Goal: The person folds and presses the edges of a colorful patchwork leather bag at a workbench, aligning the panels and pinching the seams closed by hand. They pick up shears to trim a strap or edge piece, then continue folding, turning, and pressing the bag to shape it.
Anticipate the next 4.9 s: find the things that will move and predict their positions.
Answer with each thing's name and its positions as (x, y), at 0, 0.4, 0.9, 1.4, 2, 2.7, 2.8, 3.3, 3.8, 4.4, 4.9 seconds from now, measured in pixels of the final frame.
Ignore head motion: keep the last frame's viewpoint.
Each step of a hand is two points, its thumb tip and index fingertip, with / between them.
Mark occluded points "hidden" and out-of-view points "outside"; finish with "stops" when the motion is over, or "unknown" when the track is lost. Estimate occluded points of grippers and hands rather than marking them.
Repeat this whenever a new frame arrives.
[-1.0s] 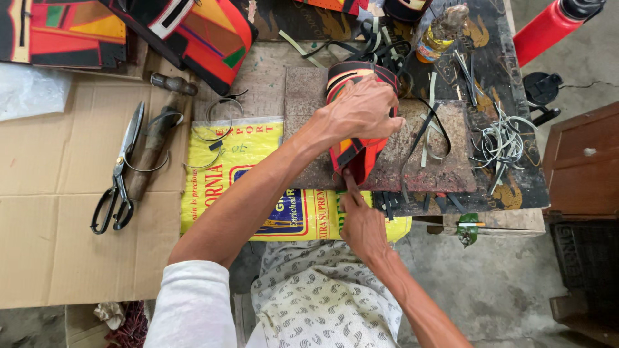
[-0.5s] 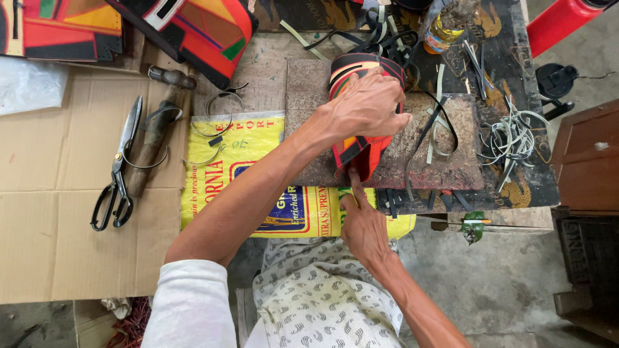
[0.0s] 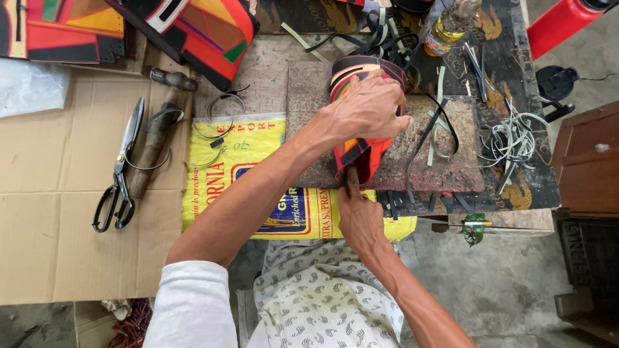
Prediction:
red and orange patchwork leather bag: (366, 120) (365, 122) (366, 125) (366, 125) (368, 125) (369, 126) (370, 127) (367, 127) (367, 118) (372, 104) (370, 101)
left hand: (406, 123)/(391, 110) (403, 127)/(393, 111) (406, 136)/(394, 118) (407, 136)/(396, 118) (413, 139)/(401, 117) (415, 150)/(400, 130) (413, 151)/(399, 129) (409, 144)/(398, 122) (397, 111)/(388, 101) (425, 69)/(383, 82) (387, 62)/(391, 57)
right hand: (350, 209)/(347, 195) (342, 200)/(343, 184) (345, 197)/(345, 189) (350, 245)/(345, 221) (346, 200)/(350, 184) (341, 195)/(342, 170) (336, 197)/(337, 168) (336, 195)/(340, 175) (373, 165)/(398, 121) (385, 146)/(407, 97) (372, 150)/(405, 100)

